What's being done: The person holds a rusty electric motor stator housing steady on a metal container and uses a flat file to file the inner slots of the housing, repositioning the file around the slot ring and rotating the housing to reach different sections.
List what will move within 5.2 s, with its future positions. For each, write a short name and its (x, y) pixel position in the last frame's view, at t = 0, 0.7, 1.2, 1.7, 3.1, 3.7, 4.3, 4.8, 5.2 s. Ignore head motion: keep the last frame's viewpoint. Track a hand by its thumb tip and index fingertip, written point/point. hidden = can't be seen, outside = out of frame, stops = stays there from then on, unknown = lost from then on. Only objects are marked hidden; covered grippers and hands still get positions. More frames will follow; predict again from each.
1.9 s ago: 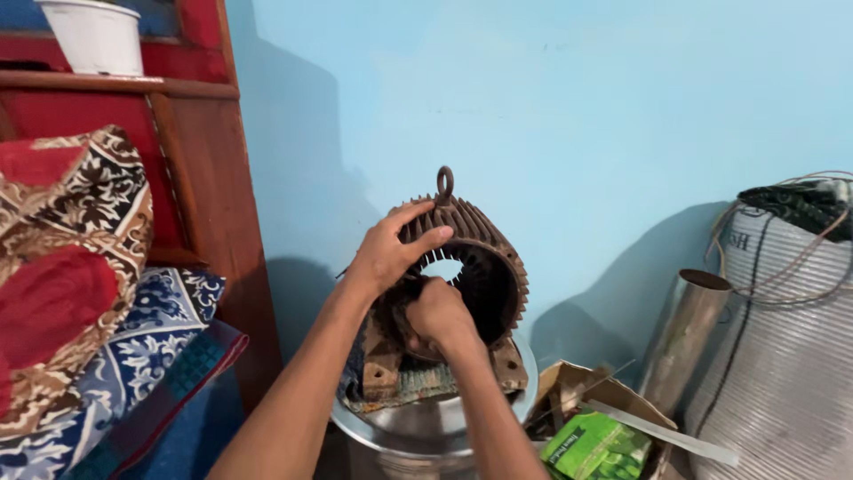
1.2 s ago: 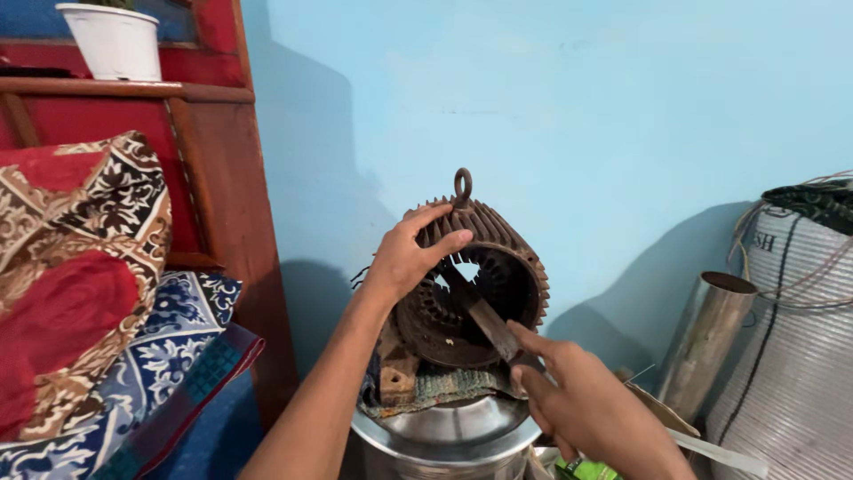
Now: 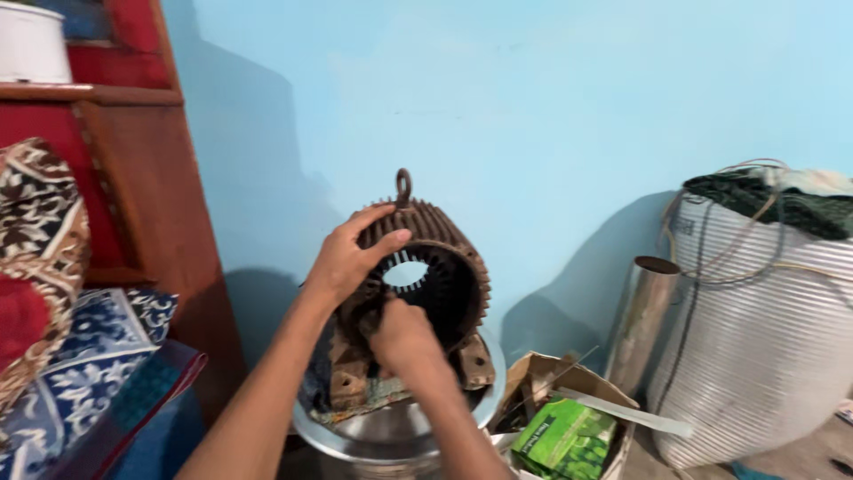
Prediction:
flat metal file: (388, 296) (417, 301) (410, 305) (407, 309) (453, 320) (400, 314) (398, 302) (391, 296) (393, 296)
right hand: (384, 330)/(383, 315) (437, 329)/(426, 322) (421, 339)/(423, 343) (417, 335)/(415, 312) (463, 364)/(465, 327) (402, 348)/(394, 342) (396, 331)/(398, 314) (399, 327)/(402, 329) (399, 325)/(401, 322)

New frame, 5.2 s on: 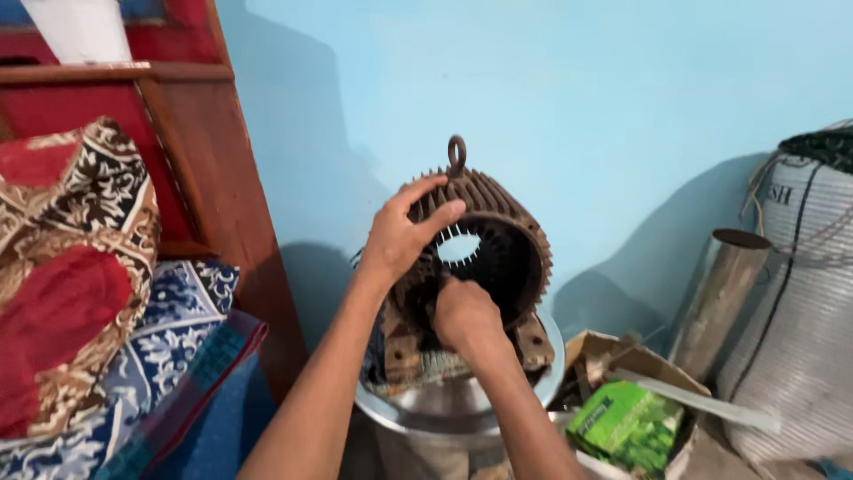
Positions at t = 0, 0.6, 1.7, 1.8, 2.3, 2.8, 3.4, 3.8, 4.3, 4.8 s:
flat metal file: (441, 272) (450, 291) (444, 275) (451, 296) (497, 349) (438, 274) (446, 297) (441, 283) (442, 271) (449, 295)
right hand: (447, 301)/(449, 298) (452, 335)/(457, 311) (444, 317)/(446, 317) (450, 326)/(456, 314) (523, 419)/(515, 350) (433, 284)/(423, 288) (442, 309)/(430, 306) (435, 302)/(426, 292) (453, 309)/(457, 309) (449, 326)/(450, 305)

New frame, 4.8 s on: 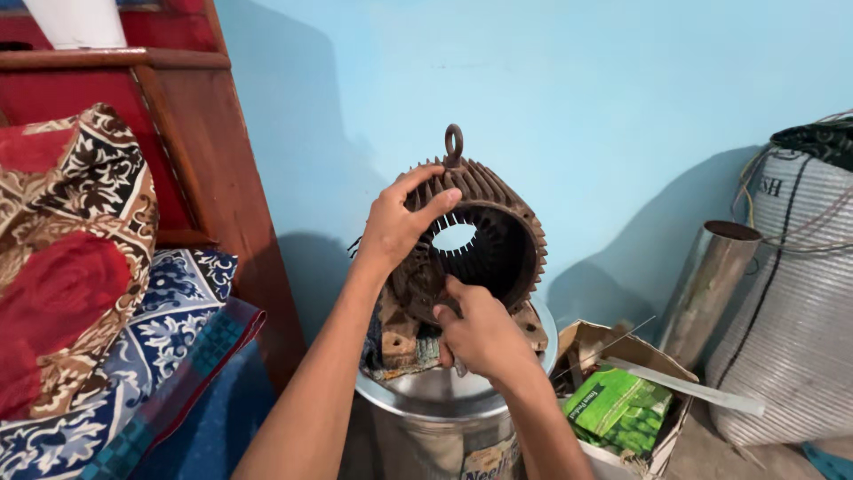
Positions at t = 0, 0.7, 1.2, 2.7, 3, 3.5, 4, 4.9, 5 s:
flat metal file: (443, 283) (434, 258) (434, 263) (456, 275) (435, 259) (441, 271) (442, 260) (437, 252) (444, 244)
right hand: (442, 313)/(444, 292) (427, 268)/(418, 272) (435, 296)/(438, 293) (462, 308)/(459, 295) (428, 274)/(417, 274) (443, 277)/(440, 276) (448, 269)/(451, 277) (435, 269)/(434, 285) (438, 259)/(434, 274)

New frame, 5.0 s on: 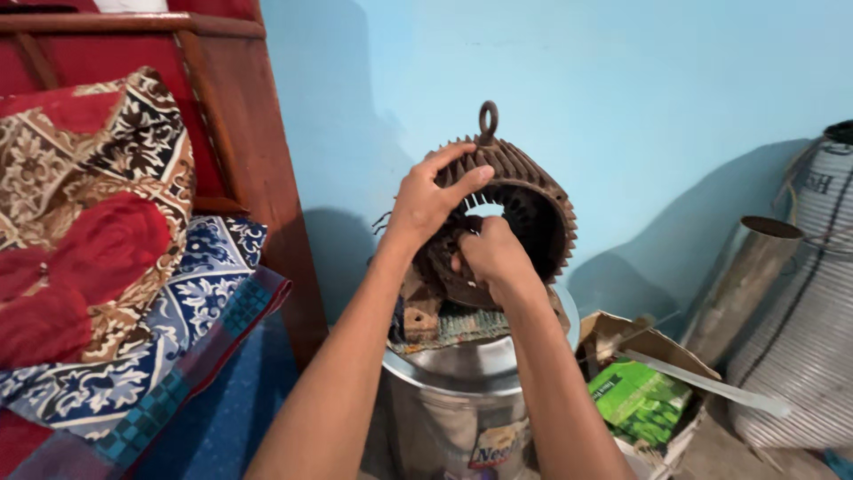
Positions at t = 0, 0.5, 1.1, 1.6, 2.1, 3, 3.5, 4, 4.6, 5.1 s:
flat metal file: (469, 224) (467, 227) (467, 243) (465, 238) (465, 233) (460, 235) (463, 246) (468, 225) (468, 234) (493, 262)
right hand: (461, 238)/(457, 253) (457, 241)/(456, 256) (467, 263)/(463, 275) (468, 265)/(467, 278) (463, 253)/(457, 266) (468, 247)/(468, 250) (473, 239)/(473, 243) (459, 237)/(450, 243) (462, 249)/(460, 259) (522, 296)/(505, 280)

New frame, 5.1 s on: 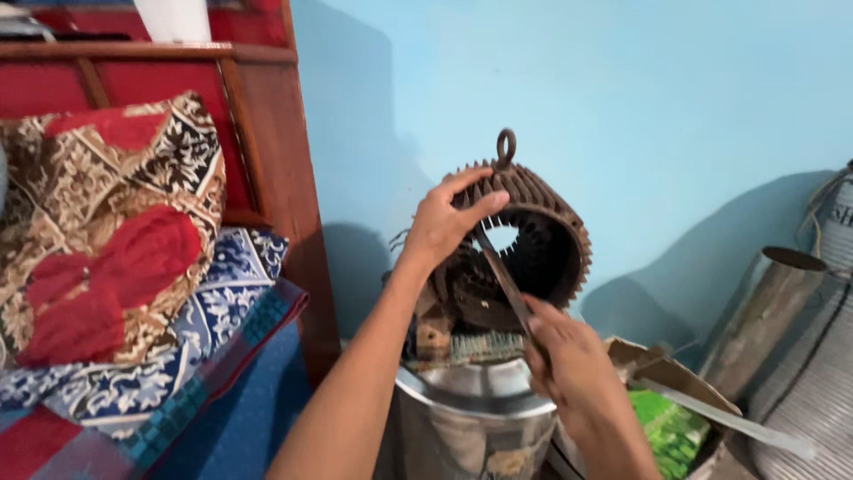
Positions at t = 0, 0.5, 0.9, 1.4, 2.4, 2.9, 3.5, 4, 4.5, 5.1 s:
flat metal file: (507, 283) (498, 259) (488, 258) (485, 251) (479, 245) (485, 250) (491, 259) (486, 268) (482, 247) (481, 249)
right hand: (535, 318)/(518, 301) (500, 289)/(491, 274) (492, 263)/(493, 268) (484, 258)/(478, 262) (484, 251)/(484, 251) (492, 257)/(499, 261) (500, 267)/(506, 276) (498, 289)/(501, 295) (478, 254)/(474, 261) (480, 252)/(477, 265)

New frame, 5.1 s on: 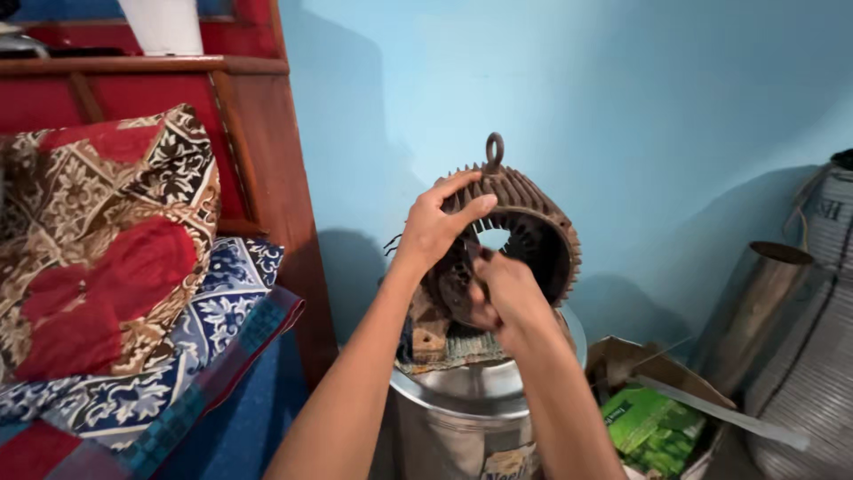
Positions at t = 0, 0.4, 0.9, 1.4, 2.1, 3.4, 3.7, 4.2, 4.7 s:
flat metal file: (475, 251) (493, 284) (514, 271) (483, 288) (502, 268) (488, 236) (493, 251) (487, 251) (477, 240)
right hand: (474, 254)/(471, 267) (516, 318)/(491, 307) (523, 290)/(516, 302) (495, 309)/(485, 295) (506, 276)/(500, 283) (484, 235)/(486, 243) (502, 259)/(497, 274) (491, 258)/(493, 275) (491, 242)/(504, 258)

